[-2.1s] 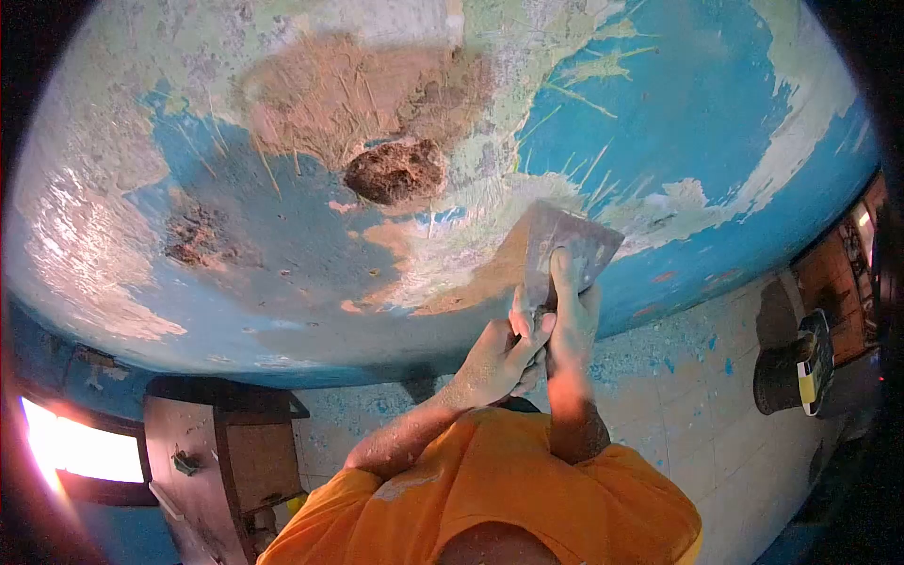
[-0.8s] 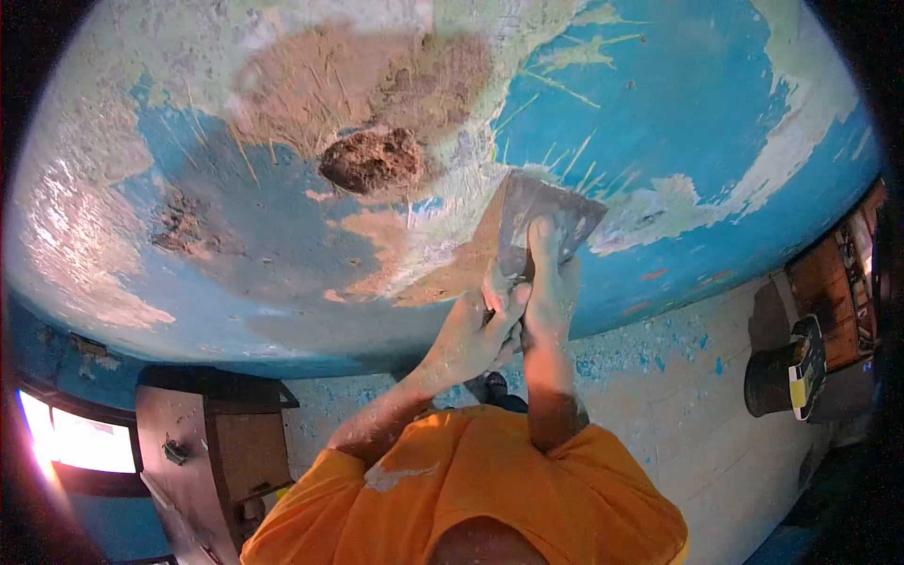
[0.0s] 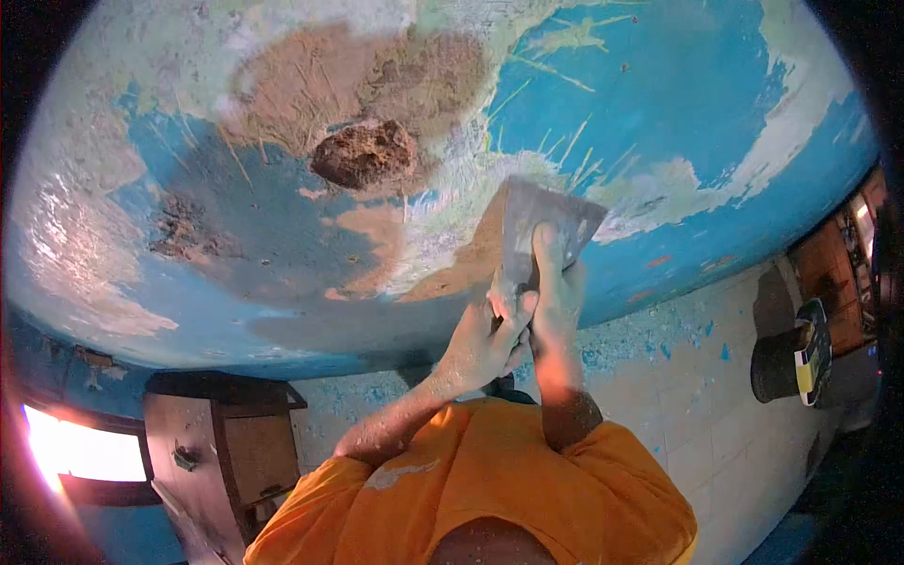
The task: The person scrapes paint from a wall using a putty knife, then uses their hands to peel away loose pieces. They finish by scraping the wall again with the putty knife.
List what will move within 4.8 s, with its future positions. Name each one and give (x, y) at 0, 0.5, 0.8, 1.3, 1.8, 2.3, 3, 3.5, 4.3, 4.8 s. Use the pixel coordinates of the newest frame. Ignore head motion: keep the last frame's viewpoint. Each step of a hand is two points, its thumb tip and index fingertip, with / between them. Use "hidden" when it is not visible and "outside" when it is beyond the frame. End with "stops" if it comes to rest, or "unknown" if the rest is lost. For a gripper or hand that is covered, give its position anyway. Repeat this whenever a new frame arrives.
metal putty knife with dark handle: (537, 243) (506, 267) (484, 312) (451, 281) (485, 315) (475, 263) (482, 282) (489, 256) (500, 261) (506, 281)
left hand: (522, 293)/(515, 317) (503, 306)/(500, 328) (478, 332)/(469, 334) (435, 314)/(443, 323) (457, 322)/(470, 307) (452, 215)/(492, 232) (460, 231)/(497, 240) (474, 219)/(502, 228) (482, 226)/(510, 236) (493, 239)/(531, 257)
right hand: (539, 226)/(527, 221) (559, 267)/(553, 251) (543, 304)/(549, 290) (467, 349)/(468, 336) (461, 360)/(470, 329) (465, 314)/(461, 319) (473, 326)/(468, 327) (477, 308)/(482, 288) (484, 314)/(482, 299) (501, 321)/(493, 317)

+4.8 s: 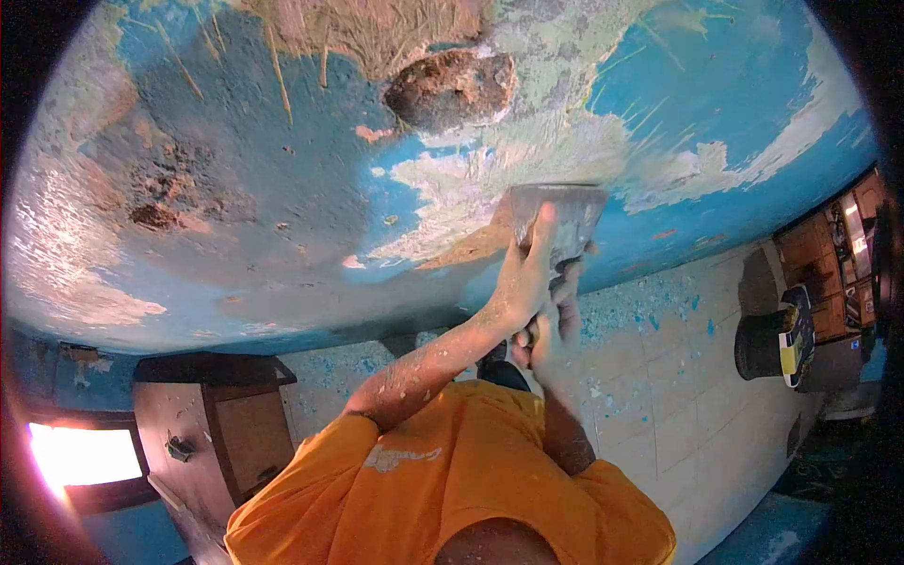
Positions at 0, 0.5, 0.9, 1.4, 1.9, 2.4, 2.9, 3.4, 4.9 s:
metal putty knife with dark handle: (555, 247) (508, 239) (491, 249) (472, 231) (471, 237) (471, 245) (494, 222) (546, 218) (660, 204)
left hand: (551, 202)/(578, 223) (476, 192)/(537, 219) (468, 188)/(512, 210) (437, 186)/(482, 200) (449, 194)/(490, 218) (452, 191)/(490, 214) (478, 180)/(491, 187) (548, 188)/(518, 163) (682, 169)/(668, 180)
right hand: (550, 289)/(536, 285) (512, 289)/(498, 292) (497, 290)/(483, 296) (475, 291)/(466, 299) (475, 287)/(468, 302) (478, 291)/(466, 305) (495, 271)/(479, 278) (541, 271)/(513, 263) (659, 264)/(650, 226)

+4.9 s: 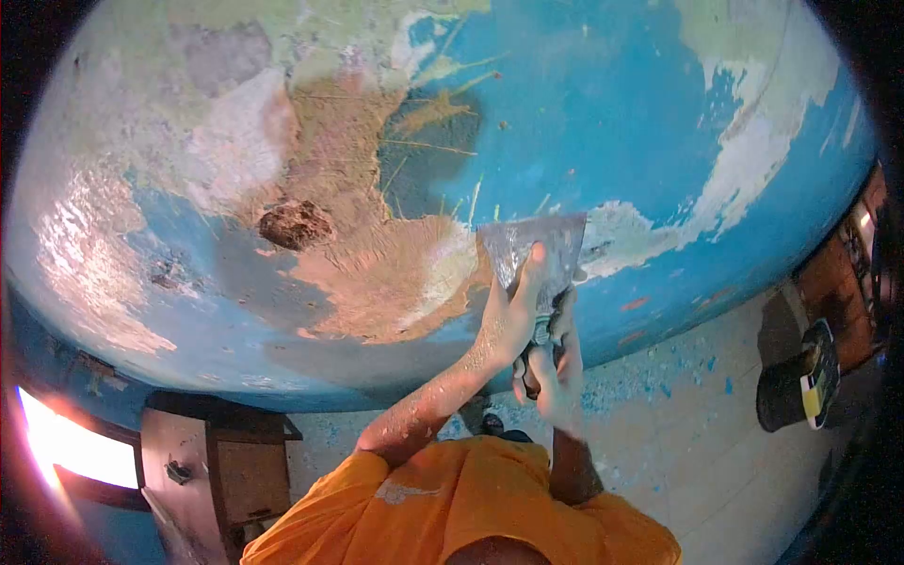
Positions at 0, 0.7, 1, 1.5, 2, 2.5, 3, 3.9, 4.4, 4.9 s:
metal putty knife with dark handle: (540, 282) (522, 326) (510, 372) (635, 467) (688, 454) (741, 377) (799, 337) hidden hidden hidden
left hand: (545, 244)/(554, 256) (547, 352)/(547, 277) (545, 410)/(528, 385) (619, 478)/(610, 469) (628, 463)/(624, 454) (753, 382)/(748, 390) (803, 355)/(796, 338) unknown
right hand: (540, 342)/(545, 303) (522, 389)/(512, 358) (513, 436)/(513, 423) (621, 496)/(616, 490) (679, 476)/(668, 473) (738, 416)/(737, 406) (795, 368)/(788, 360) unknown

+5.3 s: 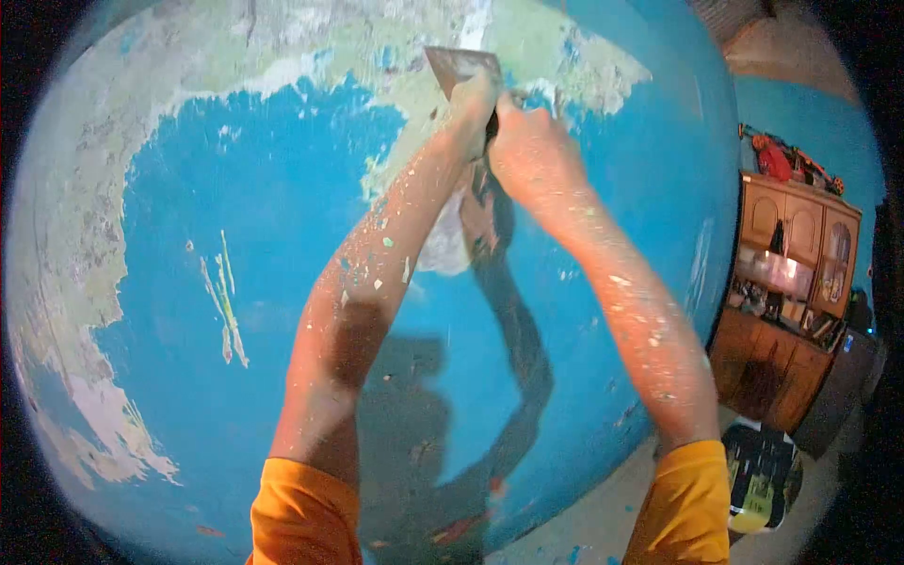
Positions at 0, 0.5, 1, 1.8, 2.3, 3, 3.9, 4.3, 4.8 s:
metal putty knife with dark handle: (469, 76) (500, 46) (471, 23) hidden hidden hidden outside outside outside
left hand: (503, 63)/(516, 69) (505, 47)/(498, 61) (497, 9)/(484, 19) (305, 29)/(305, 11) (312, 48)/(312, 17) (314, 42)/(311, 12) (306, 46)/(305, 8) (313, 52)/(312, 16) (297, 58)/(294, 13)
right hand: (509, 109)/(510, 97) (543, 93)/(540, 88) (534, 62)/(525, 46) outside outside outside outside outside outside

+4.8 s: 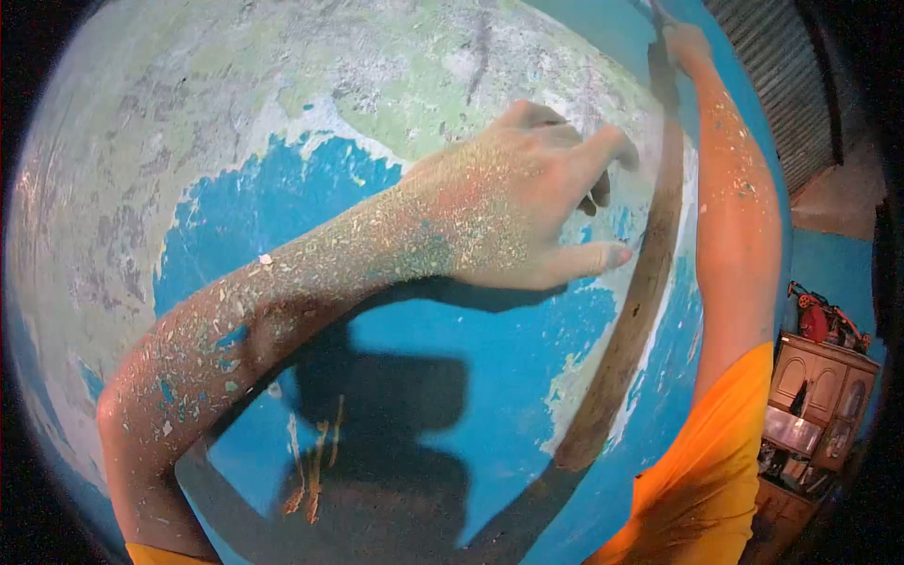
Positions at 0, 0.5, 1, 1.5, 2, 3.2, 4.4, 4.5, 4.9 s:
metal putty knife with dark handle: (660, 14) outside outside outside hidden hidden outside (689, 555) (710, 315)
left hand: (607, 240)/(621, 161) (575, 241)/(588, 142) (196, 260)/(204, 160) (50, 283)/(67, 180) (38, 264)/(55, 129) (42, 184)/(60, 107) (708, 551)/(687, 516) (717, 519)/(691, 482) (676, 404)/(678, 361)
right hand: (659, 18)/(661, 19) outside outside outside outside outside outside outside (729, 364)/(731, 321)

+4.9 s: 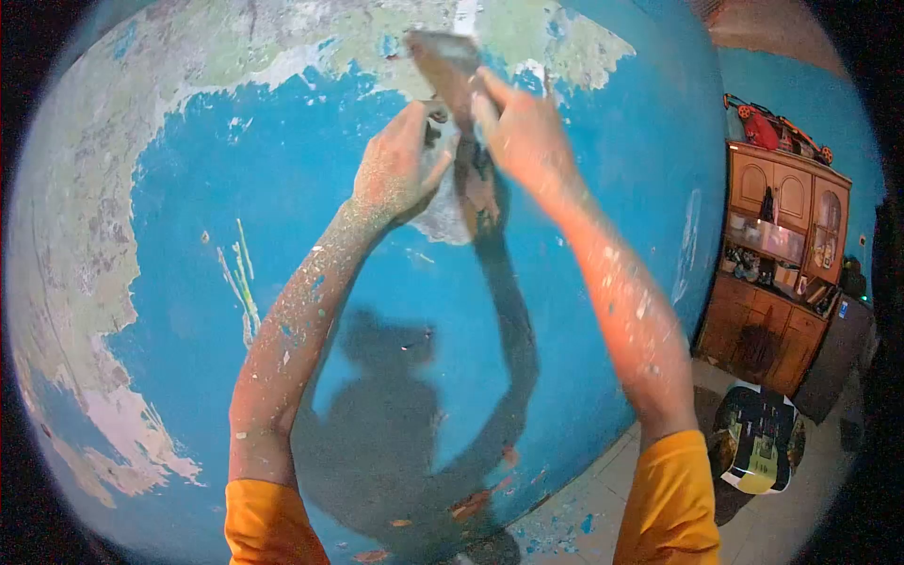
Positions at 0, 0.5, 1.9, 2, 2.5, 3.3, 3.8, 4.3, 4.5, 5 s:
metal putty knife with dark handle: (455, 73) (453, 21) (529, 40) (483, 33) (517, 3) (622, 71) (636, 84) (639, 88) (618, 101) (618, 80)
left hand: (457, 135)/(439, 108) (434, 138)/(423, 111) (452, 110)/(464, 74) (453, 126)/(465, 92) (461, 134)/(466, 111) (554, 145)/(558, 123) (643, 156)/(651, 142) (596, 172)/(610, 154) (585, 151)/(597, 134) (601, 140)/(610, 124)
right hand: (490, 96)/(491, 73) (479, 55)/(478, 26) (537, 57)/(535, 49) (513, 51)/(511, 38) (496, 7)/outside (620, 85)/(613, 80) (649, 97)/(642, 87) (638, 110)/(635, 95) (640, 123)/(636, 103) (628, 99)/(628, 78)

